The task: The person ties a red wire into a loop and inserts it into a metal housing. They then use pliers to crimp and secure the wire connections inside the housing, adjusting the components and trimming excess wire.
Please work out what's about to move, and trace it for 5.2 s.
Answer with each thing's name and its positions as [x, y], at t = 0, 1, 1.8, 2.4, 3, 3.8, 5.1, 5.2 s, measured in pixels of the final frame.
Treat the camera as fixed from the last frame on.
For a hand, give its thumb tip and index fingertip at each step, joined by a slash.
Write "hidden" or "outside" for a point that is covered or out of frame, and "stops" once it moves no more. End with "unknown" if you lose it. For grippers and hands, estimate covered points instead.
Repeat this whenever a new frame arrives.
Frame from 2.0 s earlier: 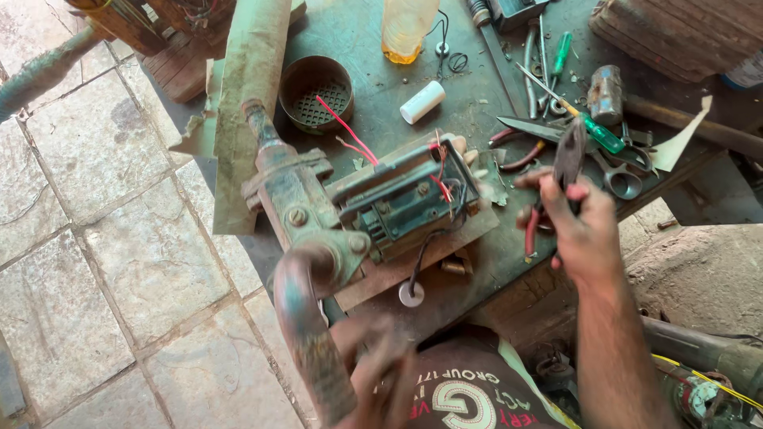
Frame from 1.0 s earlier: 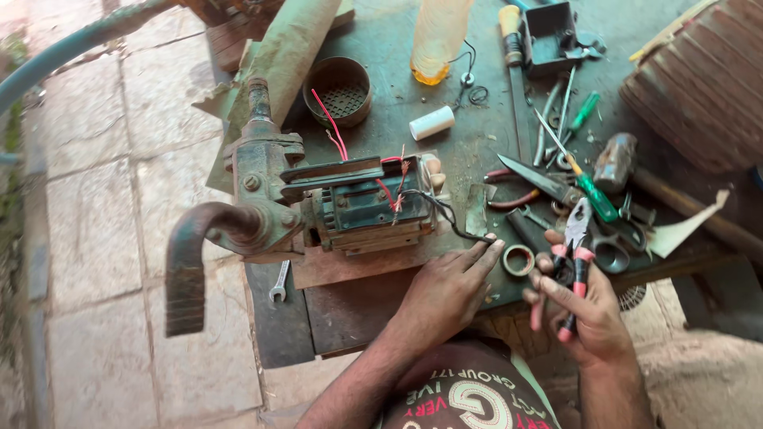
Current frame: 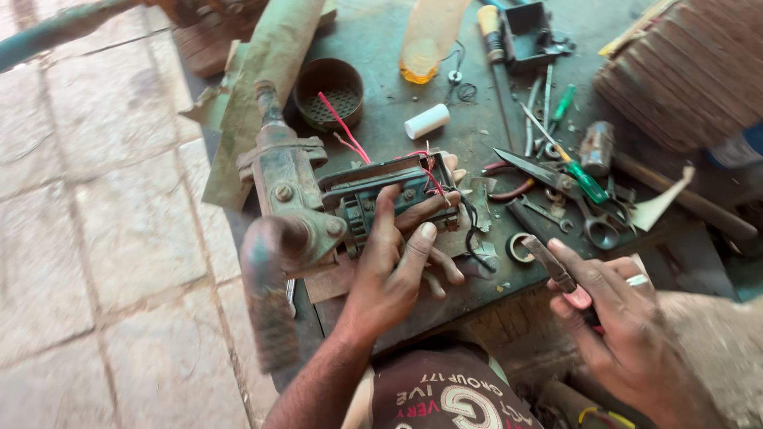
red and black handled pliers: [568, 281] [510, 298] [494, 281] [558, 257] [502, 270] [510, 268] [503, 262] [506, 257]
left hand: [430, 225]/[416, 177] [440, 221]/[455, 190] [444, 222]/[457, 194] [434, 215]/[451, 187] [433, 218]/[453, 191] stops
right hand: [559, 309]/[562, 248] [527, 319]/[499, 306] [513, 305]/[481, 299] [541, 291]/[539, 257] [520, 292]/[486, 282] [539, 303]/[498, 291] [513, 292]/[502, 287] [530, 273]/[530, 248]

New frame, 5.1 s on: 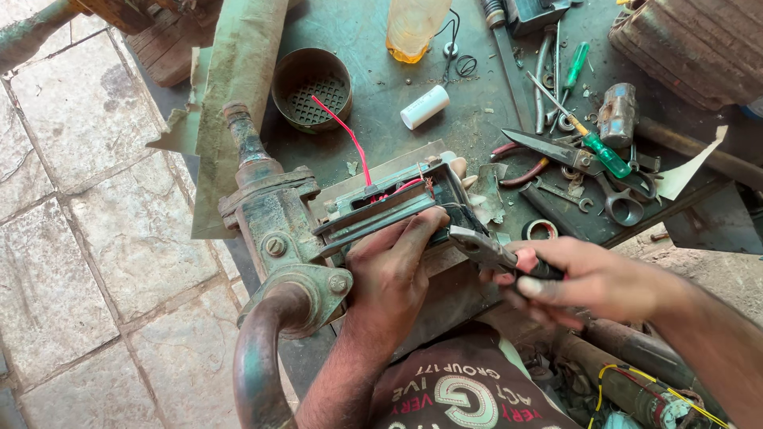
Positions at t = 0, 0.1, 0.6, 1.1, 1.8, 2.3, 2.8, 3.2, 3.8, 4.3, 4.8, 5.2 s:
red and black handled pliers: [503, 260] [506, 253] [521, 276] [511, 265] [537, 240] [519, 258] [513, 230] [532, 266] [517, 246] [529, 270] [510, 251] [537, 260]
left hand: [422, 235]/[442, 209] [420, 235]/[441, 209] [420, 238]/[441, 212] [422, 243]/[443, 213] [415, 238]/[438, 210] [419, 242]/[439, 205] [413, 245]/[434, 208] [434, 240]/[448, 206] [430, 247]/[445, 217] [423, 253]/[439, 221] [425, 249]/[443, 216] [426, 248]/[440, 217]
right hand: [514, 295]/[503, 285] [533, 271]/[533, 242] [549, 307]/[513, 304] [540, 285]/[517, 294] [557, 269]/[542, 204] [539, 279]/[522, 281] [558, 257]/[540, 203] [556, 289]/[530, 291] [564, 258]/[537, 209] [554, 287]/[537, 283] [551, 256]/[528, 228] [563, 285]/[539, 278]

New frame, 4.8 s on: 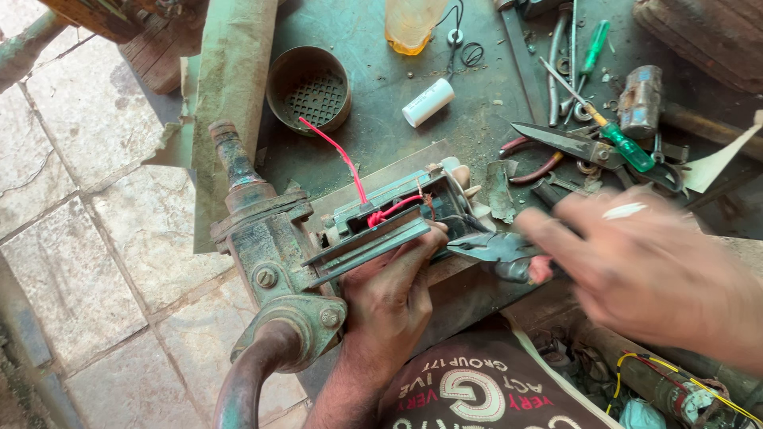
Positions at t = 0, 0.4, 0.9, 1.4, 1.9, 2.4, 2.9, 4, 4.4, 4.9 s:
red and black handled pliers: [519, 253] [548, 265] [516, 255] [544, 256] [519, 250] [542, 253] [515, 250] [514, 244] [549, 209] [509, 255]
left hand: [423, 259]/[441, 228] [424, 258]/[437, 229] [419, 250]/[436, 229] [424, 251]/[438, 225] [419, 251]/[438, 227] [422, 252]/[439, 226] [422, 248]/[437, 229] [418, 246]/[434, 232] [420, 246]/[431, 236] [417, 251]/[425, 239]
right hand: [564, 260]/[539, 229] [575, 294]/[550, 283] [540, 274]/[525, 284] [562, 281]/[543, 268] [540, 268]/[532, 273] [562, 284]/[539, 265] [532, 277]/[532, 264] [527, 269]/[516, 229] [570, 186]/[610, 169] [532, 271]/[547, 286]

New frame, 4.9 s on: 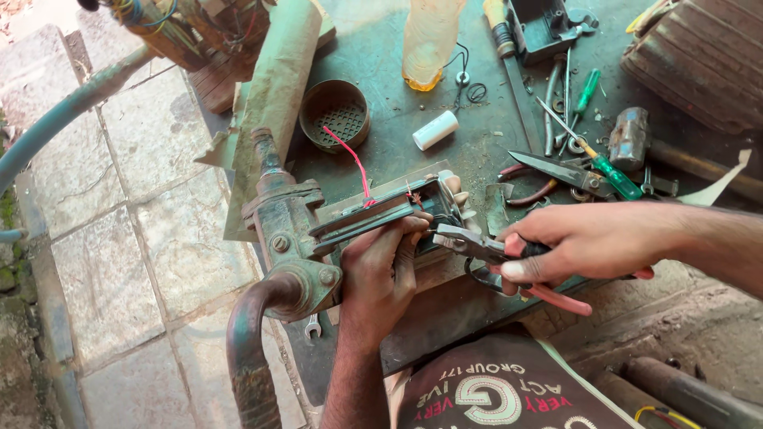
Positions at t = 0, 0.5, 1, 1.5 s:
red and black handled pliers: [501, 255] [587, 238] [590, 229] [550, 172]
left hand: [415, 235]/[421, 222] [402, 247]/[398, 218] [424, 254]/[408, 239] [349, 298]/[243, 343]
right hand: [521, 269]/[537, 287] [593, 269]/[582, 256] [594, 254]/[595, 243] [552, 191]/[552, 151]

